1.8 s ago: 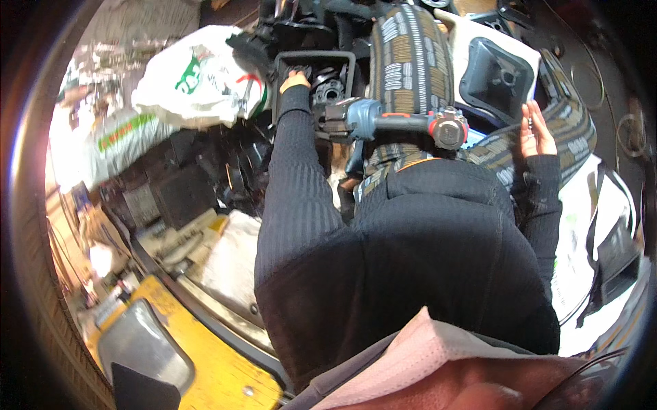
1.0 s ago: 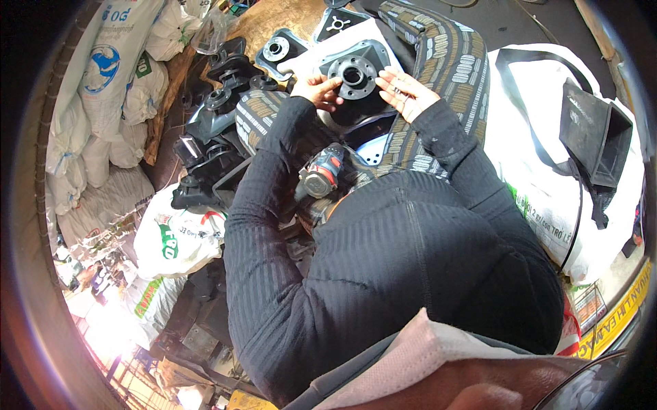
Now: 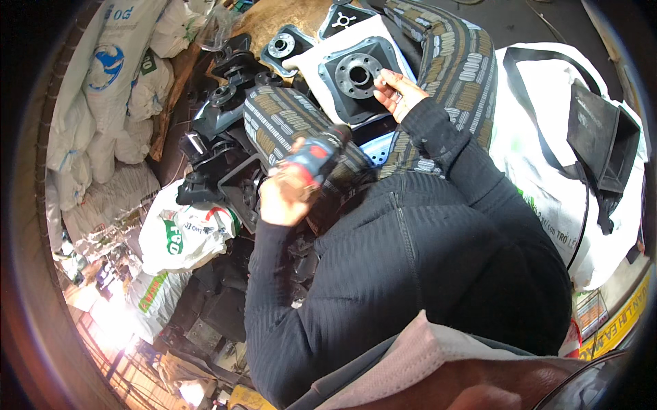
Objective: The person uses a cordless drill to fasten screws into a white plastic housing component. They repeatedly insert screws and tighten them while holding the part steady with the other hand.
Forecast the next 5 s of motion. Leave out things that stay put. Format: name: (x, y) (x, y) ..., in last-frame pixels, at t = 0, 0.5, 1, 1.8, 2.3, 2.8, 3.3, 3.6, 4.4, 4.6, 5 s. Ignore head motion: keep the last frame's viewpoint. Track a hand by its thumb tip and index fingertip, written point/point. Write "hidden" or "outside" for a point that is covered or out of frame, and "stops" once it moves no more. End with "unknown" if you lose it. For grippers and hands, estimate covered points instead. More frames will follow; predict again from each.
blue and red cordless drill: (311, 164) (303, 139) (298, 143) (276, 106) (267, 100) (280, 103) (285, 105) (282, 96) (295, 120) (292, 113) (300, 128)
square dark plastic horn housing: (361, 78) (361, 78) (361, 78) (360, 68) (363, 68) (366, 64) stops
left hand: (322, 181)/(303, 140) (332, 155)/(320, 132) (323, 157)/(308, 116) (302, 115)/(290, 98) (299, 110)/(287, 96) (304, 105)/(299, 91) (308, 107)/(296, 92) (311, 111)/(305, 89) (339, 141)/(327, 117) (337, 132)/(329, 115) (338, 142)/(329, 121)
right hand: (386, 72)/(383, 74) (380, 68)/(375, 67) (383, 66)/(371, 69) (362, 63)/(365, 69) (355, 61)/(359, 70) (363, 70)/(368, 75) (361, 71)/(365, 75) (394, 66)/(384, 62) (390, 71)/(374, 65) (383, 75)/(368, 74) (386, 70)/(375, 70)

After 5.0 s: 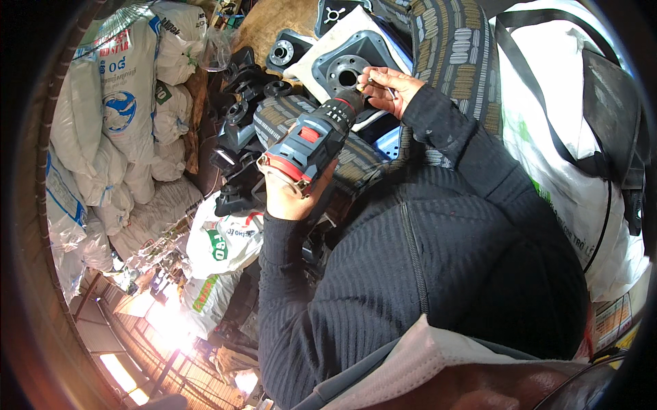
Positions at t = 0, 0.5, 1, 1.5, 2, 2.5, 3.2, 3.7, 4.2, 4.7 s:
blue and red cordless drill: (309, 141) (317, 150) (293, 121) (303, 89) (301, 94) (305, 84) (287, 106) (308, 168) (320, 180) (312, 174)
handful of small metal screws: (386, 90) (388, 96) hidden hidden hidden hidden hidden (385, 109) (379, 115) (390, 112)
left hand: (330, 162)/(318, 144) (329, 162)/(319, 132) (316, 143)/(307, 127) (303, 118)/(298, 102) (300, 123)/(295, 109) (300, 111)/(298, 97) (284, 132)/(281, 112) (320, 183)/(314, 169) (332, 194)/(326, 175) (322, 193)/(319, 166)
right hand: (374, 71)/(364, 72) (371, 75)/(365, 80) (381, 69)/(372, 70) (364, 80)/(367, 84) (360, 80)/(363, 84) (361, 83)/(364, 87) (366, 89)/(368, 80) (380, 97)/(365, 86) (374, 105)/(361, 94) (385, 98)/(374, 89)

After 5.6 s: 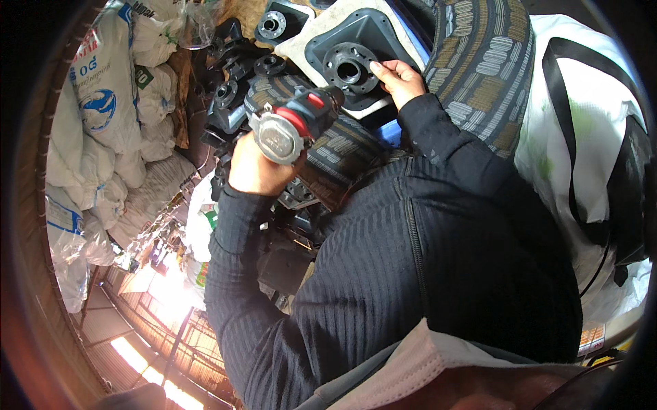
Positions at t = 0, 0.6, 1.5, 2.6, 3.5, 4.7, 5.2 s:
blue and red cordless drill: (298, 120) (308, 124) (341, 170) (328, 121) (332, 112) (325, 111) (338, 110)
left hand: (302, 149)/(294, 131) (311, 154)/(300, 139) (354, 191)/(338, 151) (325, 150)/(318, 129) (336, 149)/(322, 115) (312, 137)/(300, 105) (318, 138)/(311, 95)
right hand: (371, 65)/(374, 67) (370, 69)/(373, 71) (392, 83)/(376, 70) (369, 55)/(369, 63) (368, 57)/(373, 49) (349, 55)/(345, 46) (347, 55)/(346, 36)

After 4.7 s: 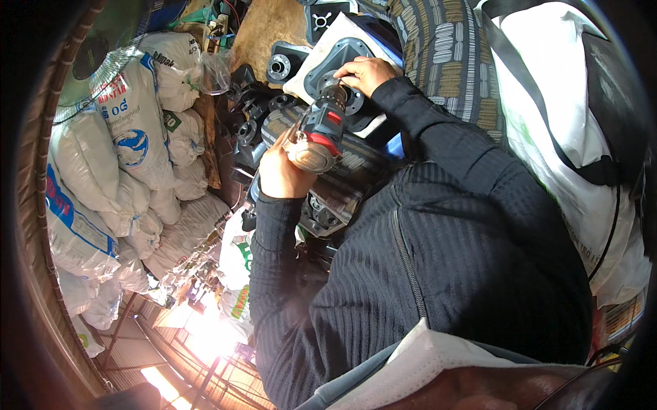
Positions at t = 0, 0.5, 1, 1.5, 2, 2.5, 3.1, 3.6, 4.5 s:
blue and red cordless drill: (321, 129) (326, 126) (303, 117) (299, 112) (285, 100) (292, 105) (297, 108) (360, 193) (360, 193)
square dark plastic horn housing: (344, 82) (344, 81) (346, 81) (345, 81) (343, 82) (347, 82) (346, 84) (306, 108) (262, 203)
round black flange with holes: (339, 94) (338, 94) (338, 93) (338, 93) (337, 94) (340, 96) (339, 96) (322, 96) hidden
left hand: (316, 155)/(302, 128) (320, 153)/(307, 117) (307, 143)/(297, 134) (308, 139)/(296, 125) (303, 120)/(288, 101) (299, 128)/(291, 110) (305, 134)/(295, 120) (312, 198)/(290, 169) (257, 187)/(252, 194)
right hand: (341, 81)/(336, 74) (339, 82)/(335, 65) (337, 82)/(334, 67) (339, 80)/(336, 69) (335, 79)/(336, 71) (344, 86)/(346, 76) (344, 86)/(350, 81) (333, 75)/(329, 76) (351, 38)/(313, 75)

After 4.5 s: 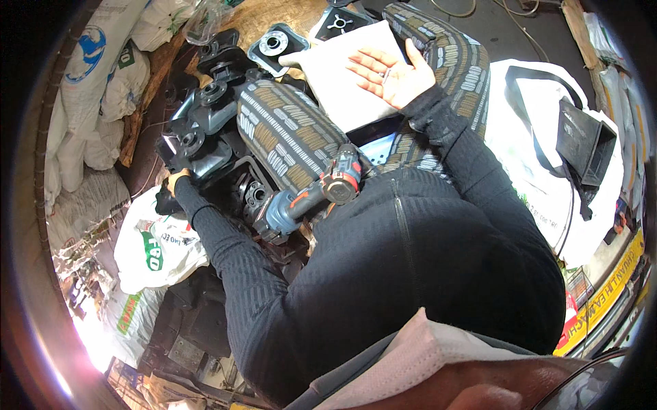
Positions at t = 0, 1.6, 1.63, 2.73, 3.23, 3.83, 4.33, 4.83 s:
blue and red cordless drill: (320, 191) (320, 191) (320, 191) (320, 191) (320, 191) (320, 191) (326, 176) (314, 156)
square dark plastic horn housing: hidden outside outside (358, 84) stops
round black flange with holes: hidden hidden hidden hidden (245, 222) (365, 77) stops
handful of small metal screws: (387, 75) (384, 79) (383, 79) (410, 86) (431, 87) (411, 91) (401, 96) (393, 100)
left hand: (182, 168)/(172, 176) outside outside (221, 209)/(217, 210) (269, 213)/(252, 203) (358, 73)/(338, 55) (319, 200)/(315, 164) (341, 182)/(319, 125)
right hand: (410, 40)/(359, 49) (382, 79)/(374, 71) (382, 79)/(373, 71) (401, 70)/(392, 65) (421, 68)/(414, 61) (409, 71)/(401, 66) (396, 80)/(389, 75) (392, 82)/(384, 81)

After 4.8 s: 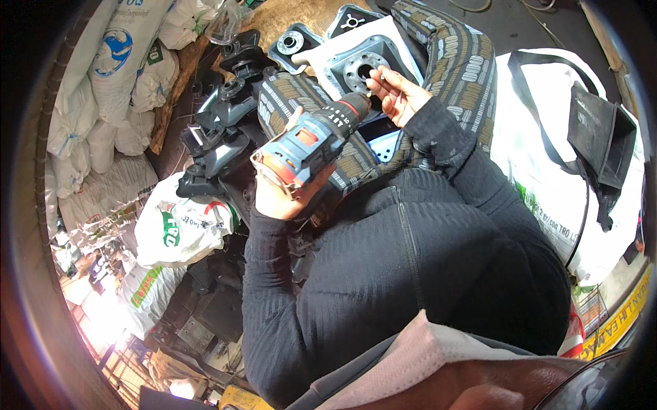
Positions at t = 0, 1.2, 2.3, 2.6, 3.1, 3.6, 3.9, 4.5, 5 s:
blue and red cordless drill: (308, 143) (287, 110) (285, 81) (293, 84) (299, 82) (323, 128) (315, 128) (319, 130) (303, 77)
round black flange with holes: (364, 72) (359, 78) (357, 76) (357, 78) (356, 78) (367, 68) (367, 68) (369, 68) (355, 81)
handful of small metal screws: (391, 90) hidden hidden hidden hidden (399, 89) (404, 86) hidden hidden
left hand: (328, 168)/(303, 112) (310, 126)/(298, 107) (311, 98)/(300, 79) (309, 99)/(305, 78) (318, 94)/(308, 80) (352, 142)/(347, 125) (345, 156)/(337, 129) (338, 144)/(337, 122) (325, 94)/(320, 72)
right hand: (388, 72)/(381, 72) (365, 64)/(376, 73) (366, 69)/(374, 75) (367, 75)/(376, 80) (366, 75)/(374, 79) (403, 81)/(396, 60) (400, 86)/(408, 44) (389, 101)/(367, 59) (368, 70)/(367, 62)

